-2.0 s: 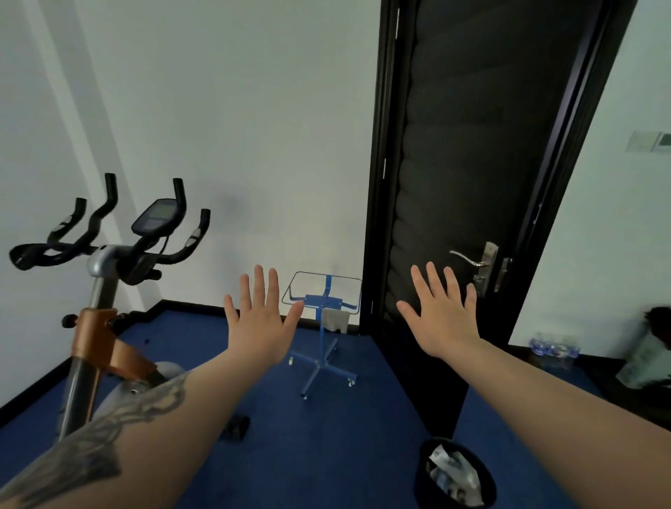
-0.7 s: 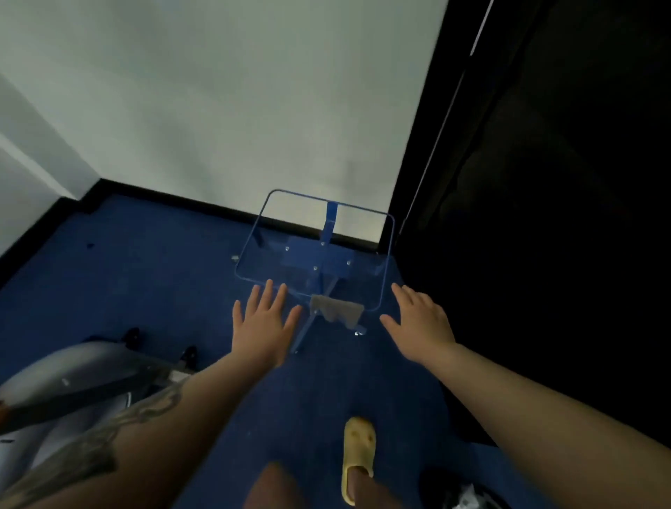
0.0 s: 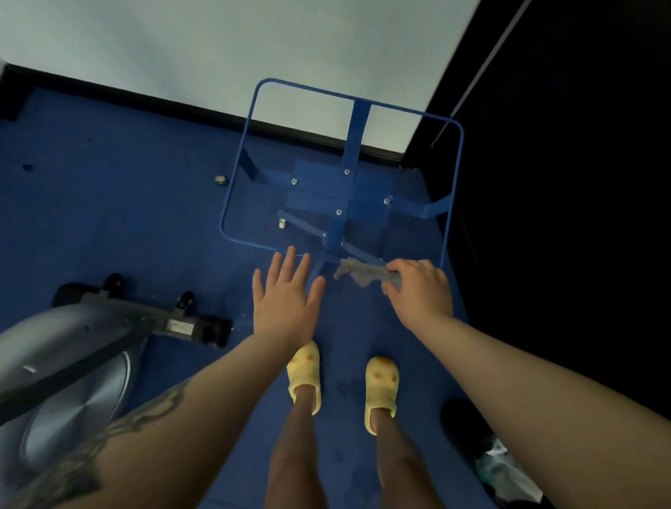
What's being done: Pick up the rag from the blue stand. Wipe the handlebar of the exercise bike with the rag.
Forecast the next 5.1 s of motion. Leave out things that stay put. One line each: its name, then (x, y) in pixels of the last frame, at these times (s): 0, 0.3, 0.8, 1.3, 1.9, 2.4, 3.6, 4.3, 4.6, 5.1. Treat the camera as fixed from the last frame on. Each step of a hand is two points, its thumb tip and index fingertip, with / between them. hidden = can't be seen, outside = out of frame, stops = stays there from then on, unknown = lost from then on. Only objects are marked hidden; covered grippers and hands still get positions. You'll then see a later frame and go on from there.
gray rag: (369, 274) (366, 275) (393, 244) (226, 282) hidden hidden hidden hidden hidden hidden
left hand: (318, 276)/(304, 249) (319, 270)/(305, 242) (270, 229)/(249, 187) outside unknown
right hand: (385, 277)/(389, 261) (391, 266)/(389, 269) (423, 200)/(424, 208) unknown

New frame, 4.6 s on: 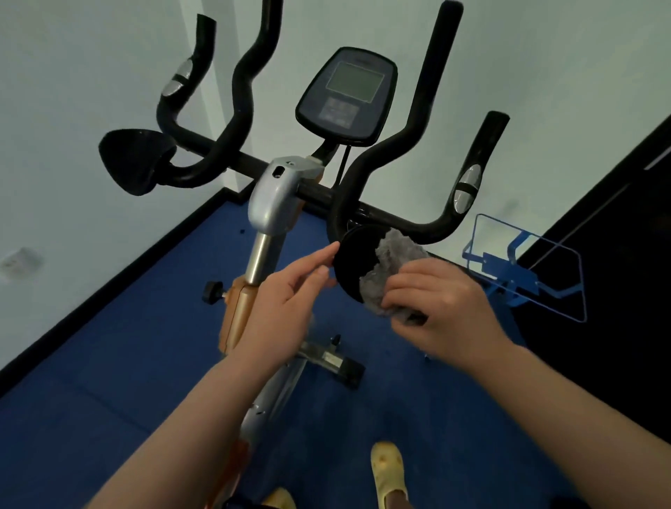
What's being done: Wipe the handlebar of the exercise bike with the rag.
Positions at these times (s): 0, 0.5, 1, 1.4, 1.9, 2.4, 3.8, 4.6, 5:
gray rag: (390, 271) (370, 253) (371, 243) (396, 229) (409, 243) (418, 226) (374, 206) (439, 209) (431, 249)
left hand: (322, 268)/(338, 241) (318, 254)/(340, 243) (334, 246)/(348, 231) (356, 242)/(360, 217) (357, 244)/(362, 219) (373, 220)/(370, 210) (368, 226)/(374, 212) (373, 234)/(381, 223) (396, 223)/(408, 213)
right hand: (403, 304)/(391, 304) (363, 258)/(368, 249) (373, 262)/(374, 251) (386, 236)/(400, 230) (392, 256)/(401, 250) (420, 241)/(410, 225) (368, 206)/(365, 198) (431, 223)/(438, 212) (425, 250)/(429, 249)

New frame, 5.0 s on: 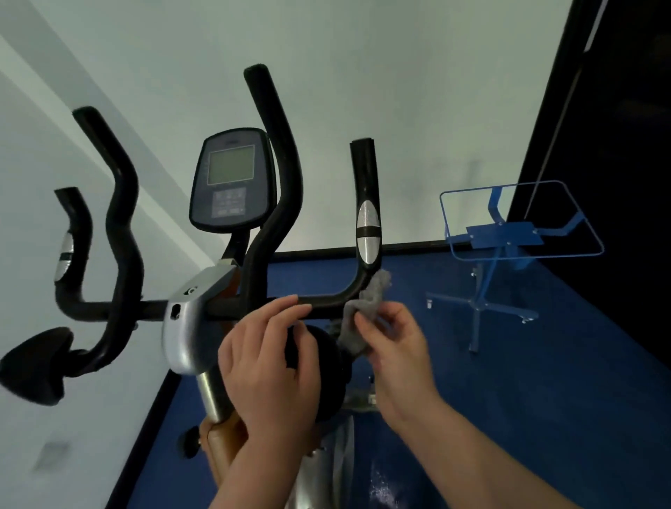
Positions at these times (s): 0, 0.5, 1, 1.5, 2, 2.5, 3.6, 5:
gray rag: (362, 313) (330, 316) (357, 315) (341, 312) (378, 209) (377, 244) (354, 144) (314, 302)
left hand: (296, 323)/(305, 305) (293, 338)/(300, 318) (301, 345)/(305, 324) (299, 347)/(299, 329) (315, 278)/(318, 261) (325, 284)/(330, 267) (347, 263)/(347, 285) (265, 336)/(246, 328)
right hand: (356, 319)/(361, 312) (312, 326)/(319, 322) (344, 313)/(353, 310) (327, 314)/(341, 312) (366, 196)/(378, 198) (368, 230)/(365, 217) (351, 161)/(348, 161) (275, 298)/(302, 293)

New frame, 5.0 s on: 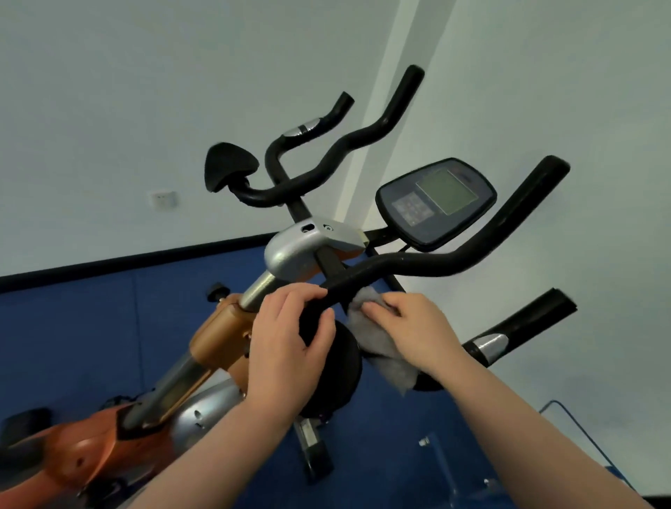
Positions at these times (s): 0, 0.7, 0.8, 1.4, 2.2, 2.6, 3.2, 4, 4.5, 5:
gray rag: (377, 336) (354, 272) (316, 278) (373, 258) (395, 254) (462, 237) (564, 150) (519, 203) (503, 229) (515, 219)
left hand: (330, 312)/(328, 293) (323, 320)/(313, 299) (325, 317)/(317, 298) (339, 291)/(338, 273) (379, 287)/(379, 252) (417, 275)/(421, 244) (431, 263)/(439, 249) stops
right hand: (362, 300)/(379, 321) (361, 270)/(349, 264) (337, 285)/(322, 278) (396, 275)/(382, 263) (414, 264)/(404, 261) (490, 242)/(472, 245) (579, 124)/(575, 111) (549, 200)/(558, 178) (537, 219)/(529, 203) (550, 206)/(543, 187)

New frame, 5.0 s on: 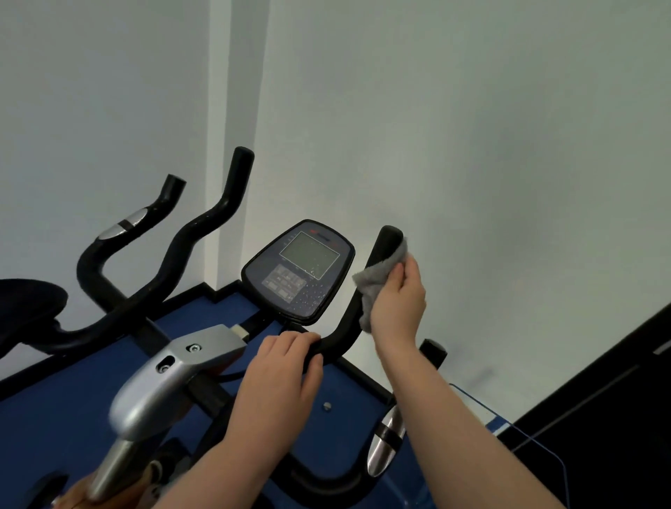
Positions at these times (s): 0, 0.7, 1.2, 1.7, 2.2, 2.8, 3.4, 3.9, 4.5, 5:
gray rag: (377, 281) (355, 319) (368, 252) (336, 357) (199, 438) (204, 388) (197, 405) (195, 401) (187, 394) (229, 359)
left hand: (321, 354)/(323, 335) (303, 369)/(305, 335) (293, 379)/(294, 334) (253, 417)/(250, 374) outside/(196, 460) (222, 464)/(215, 434) (213, 477)/(209, 439) (210, 472)/(209, 437) (207, 474)/(210, 437) (166, 459)/(169, 433)
right hand: (399, 265)/(389, 248) (377, 310)/(364, 308) (384, 265)/(373, 249) (341, 319)/(334, 323) (211, 440)/(202, 431) (221, 391)/(210, 381) (192, 410)/(195, 396) (195, 393)/(196, 381) (186, 381)/(197, 373) (230, 341)/(237, 333)

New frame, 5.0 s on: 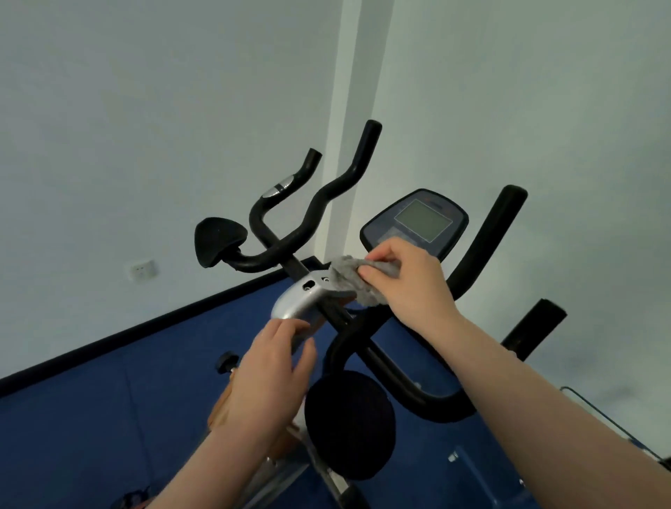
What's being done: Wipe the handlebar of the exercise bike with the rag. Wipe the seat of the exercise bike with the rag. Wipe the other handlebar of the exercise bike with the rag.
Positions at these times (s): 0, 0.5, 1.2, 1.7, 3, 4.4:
gray rag: (359, 279) (331, 363) hidden hidden outside (32, 255)
left hand: (313, 338)/(314, 325) (229, 435)/(222, 419) unknown
right hand: (360, 266)/(366, 261) (329, 372)/(332, 353) unknown

